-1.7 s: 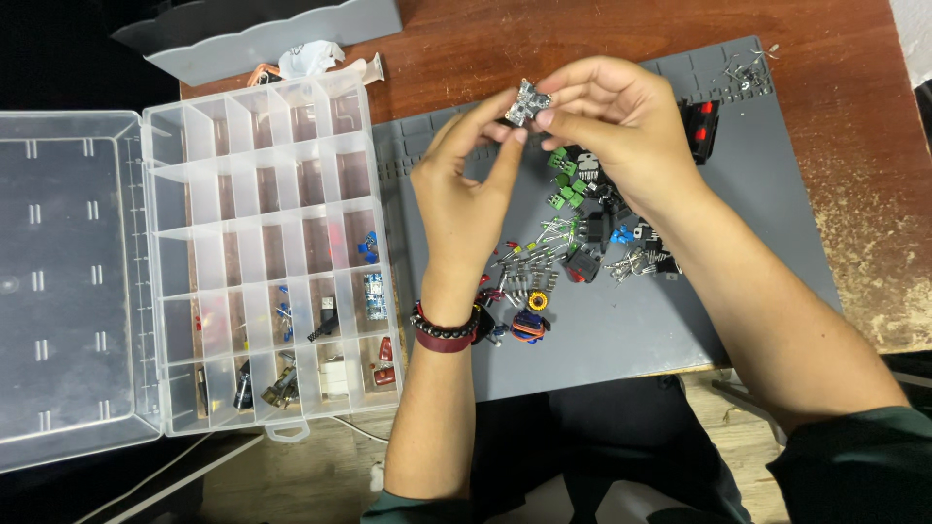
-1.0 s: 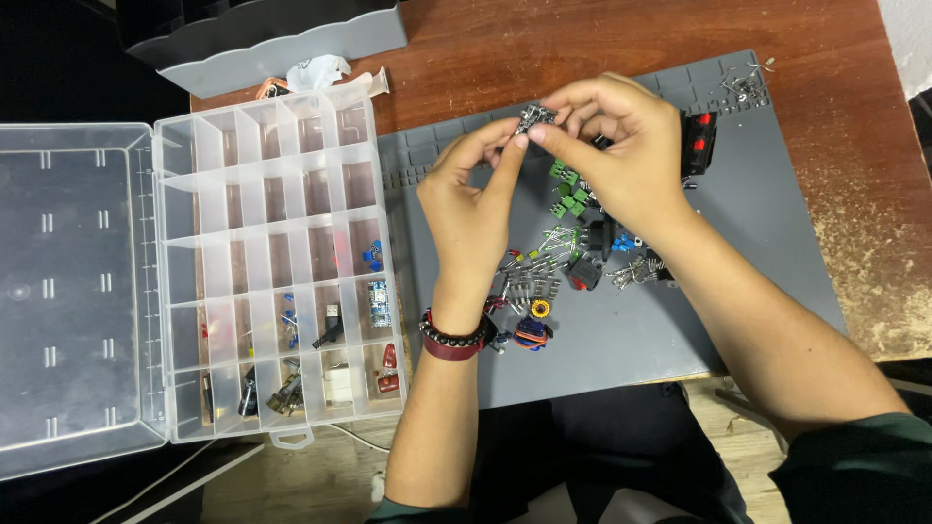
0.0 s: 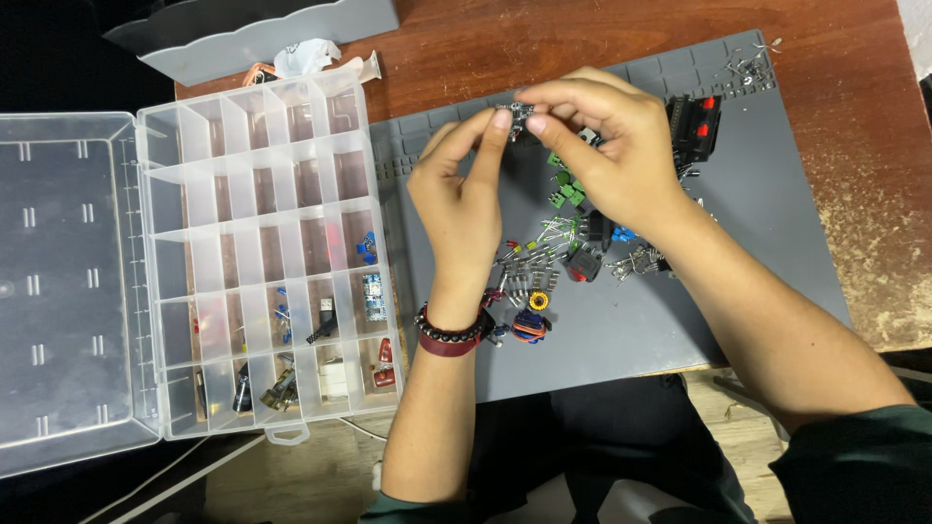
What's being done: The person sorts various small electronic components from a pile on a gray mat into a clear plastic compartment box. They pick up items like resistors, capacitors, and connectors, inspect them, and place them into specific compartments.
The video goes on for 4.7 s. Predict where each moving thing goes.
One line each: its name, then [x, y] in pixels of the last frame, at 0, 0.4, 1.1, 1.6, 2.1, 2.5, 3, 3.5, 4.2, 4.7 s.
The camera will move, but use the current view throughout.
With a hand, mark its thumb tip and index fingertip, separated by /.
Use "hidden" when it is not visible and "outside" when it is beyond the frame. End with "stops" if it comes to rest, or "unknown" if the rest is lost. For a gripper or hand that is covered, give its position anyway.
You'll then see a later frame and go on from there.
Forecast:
left hand: [503, 119]/[511, 113] [510, 121]/[504, 106] [508, 120]/[503, 104] [499, 118]/[493, 98] [523, 127]/[499, 108] [488, 121]/[496, 109] [489, 118]/[495, 102] [499, 119]/[504, 106] [511, 124]/[503, 102] [493, 118]/[499, 99]
right hand: [530, 118]/[519, 97] [538, 107]/[530, 86] [544, 108]/[540, 97] [545, 95]/[542, 89] [536, 106]/[539, 102] [532, 114]/[533, 82] [542, 106]/[518, 92] [525, 128]/[531, 96] [533, 119]/[533, 111] [527, 125]/[530, 106]

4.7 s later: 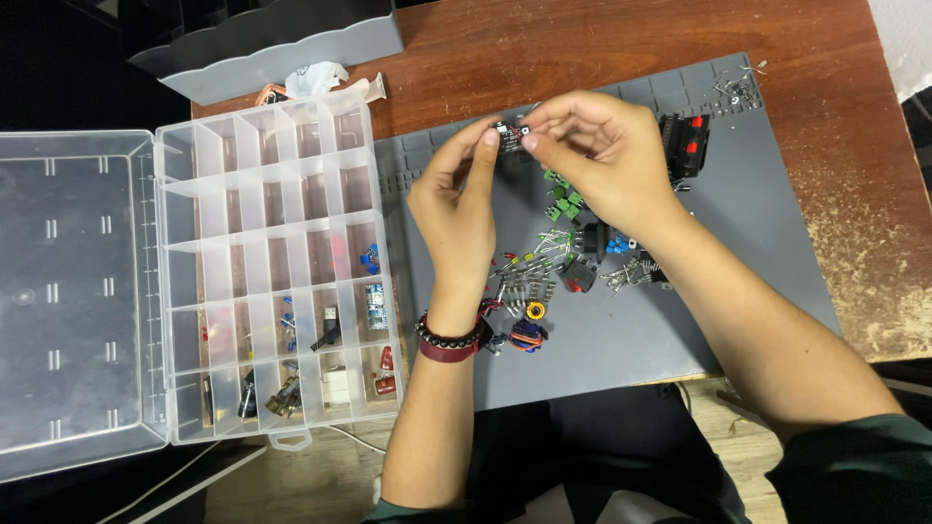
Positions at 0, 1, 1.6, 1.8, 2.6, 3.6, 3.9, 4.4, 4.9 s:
left hand: [491, 137]/[497, 119] [502, 143]/[490, 119] [504, 140]/[502, 126] [521, 142]/[508, 136] [512, 143]/[507, 129] [501, 141]/[503, 127] [504, 140]/[504, 130] [485, 137]/[491, 128] [484, 134]/[485, 123]
right hand: [524, 143]/[527, 126] [535, 125]/[530, 124] [530, 136]/[533, 112] [528, 142]/[528, 120] [528, 137]/[520, 109] [525, 136]/[533, 115] [535, 127]/[535, 117] [535, 139]/[520, 119] [515, 159]/[505, 119]

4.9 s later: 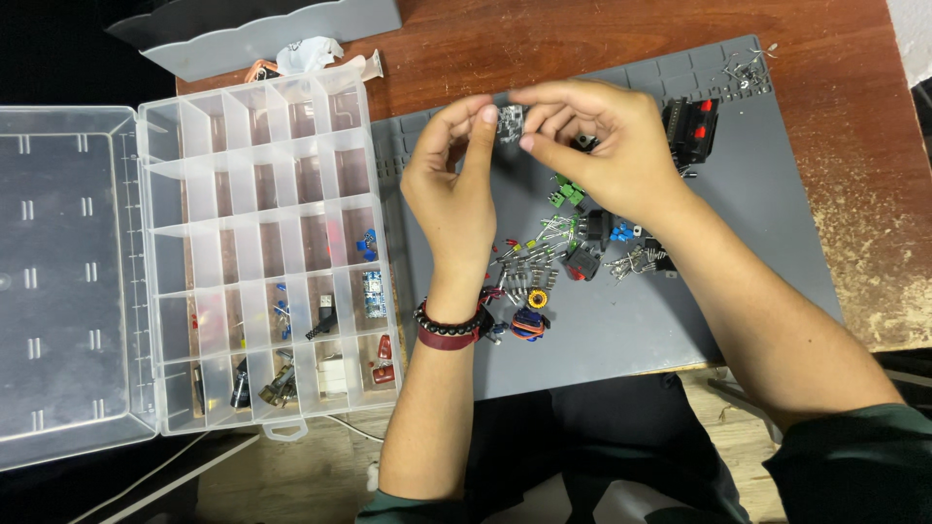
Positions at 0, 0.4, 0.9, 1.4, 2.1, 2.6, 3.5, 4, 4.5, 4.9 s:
left hand: [489, 113]/[489, 102] [489, 114]/[492, 106] [523, 126]/[507, 96] [523, 127]/[510, 107] [501, 119]/[501, 113] [501, 119]/[499, 115] [494, 117]/[491, 106] [500, 118]/[495, 100] [489, 111]/[508, 119] [504, 120]/[501, 106]
right hand: [520, 141]/[510, 98] [502, 164]/[514, 107] [522, 143]/[525, 104] [518, 129]/[523, 87] [511, 141]/[539, 92] [518, 126]/[535, 104] [534, 112]/[539, 107] [521, 124]/[527, 129] [515, 138]/[528, 93] [514, 140]/[526, 95]

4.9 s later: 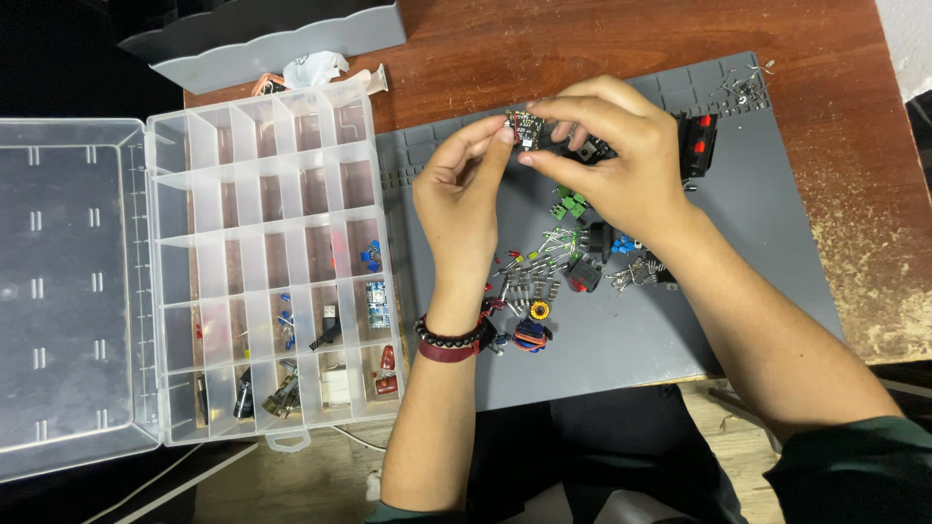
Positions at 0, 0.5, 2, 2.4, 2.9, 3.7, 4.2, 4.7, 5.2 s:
left hand: [509, 135]/[506, 121] [503, 132]/[505, 122] [527, 143]/[509, 125] [501, 136]/[504, 125] [518, 136]/[510, 123] [506, 134]/[501, 120] [498, 130]/[498, 118] [501, 131]/[501, 116] [515, 134]/[512, 118]
right hand: [519, 155]/[531, 112] [525, 151]/[527, 102] [542, 130]/[542, 119] [524, 154]/[530, 114] [532, 133]/[546, 98] [536, 141]/[525, 108] [528, 145]/[535, 110] [536, 139]/[540, 111] [555, 118]/[548, 109]

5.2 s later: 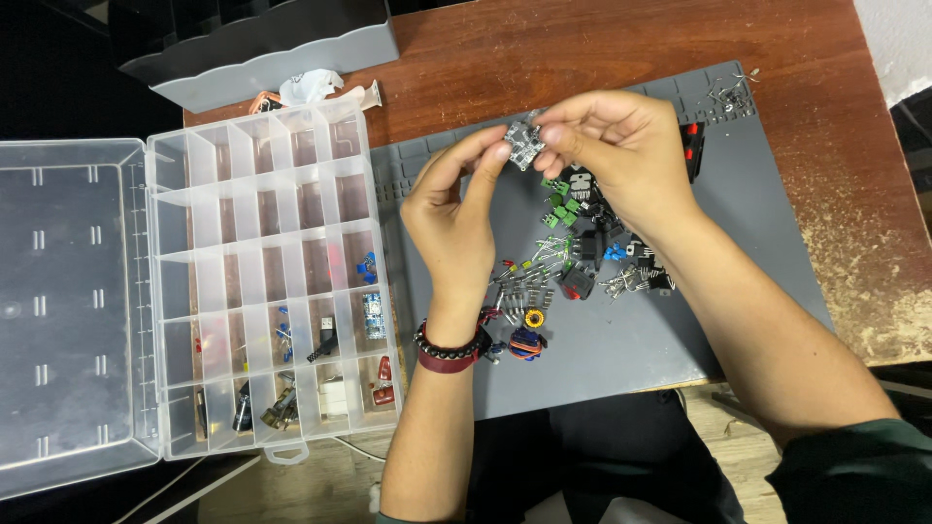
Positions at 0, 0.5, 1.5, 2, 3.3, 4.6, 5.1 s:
small black circuit board module: [524, 143] [532, 134] [521, 147] [510, 144] [366, 323] [371, 314] [371, 314]
tiny component with thin wire leads: hidden hidden hidden hidden hidden [474, 291] [515, 295]
left hand: [503, 147]/[500, 132] [505, 148]/[513, 139] [504, 142]/[509, 159] [489, 132]/[504, 160] [352, 316]/[348, 304] [448, 307]/[450, 276] [499, 303]/[501, 294]
right hand: [541, 132]/[535, 123] [552, 121]/[554, 135] [535, 130]/[538, 118] [524, 136]/[525, 128] [604, 257]/[600, 247] [481, 282]/[483, 277] [553, 279]/[535, 274]

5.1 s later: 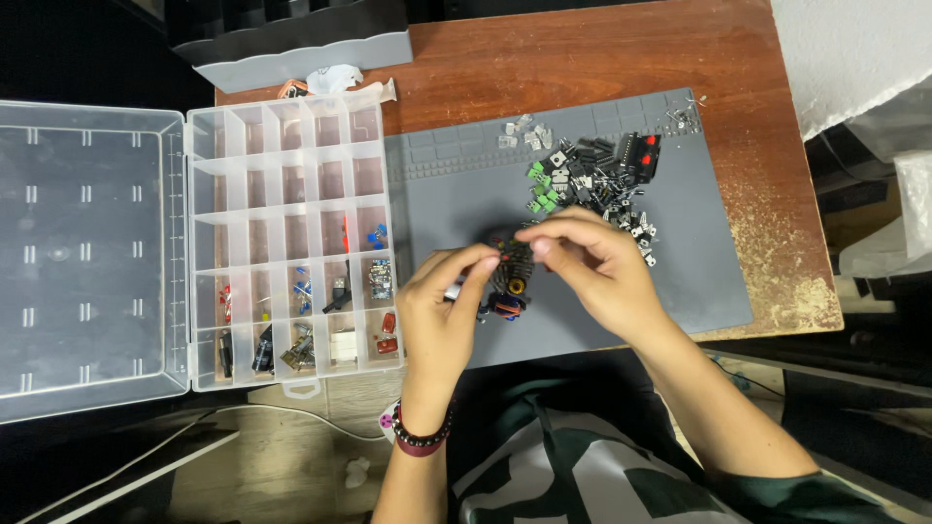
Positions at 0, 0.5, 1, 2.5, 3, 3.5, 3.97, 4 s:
tiny component with thin wire leads: [507, 255] [518, 266] [535, 266] [550, 248] [539, 246] [548, 249] [528, 250] [527, 250]
left hand: [494, 260]/[496, 253] [515, 261]/[517, 257] [526, 266]/[536, 258] [545, 244]/[550, 245] [533, 246]/[532, 247] [539, 247]/[542, 239] [521, 247]/[521, 250] [520, 248]/[520, 250]
right hand: [536, 245]/[522, 240] [528, 265]/[527, 257] [543, 262]/[536, 259] [562, 242]/[547, 244] [547, 245]/[543, 241] [557, 249]/[551, 249] [533, 247]/[531, 246] [532, 245]/[530, 244]

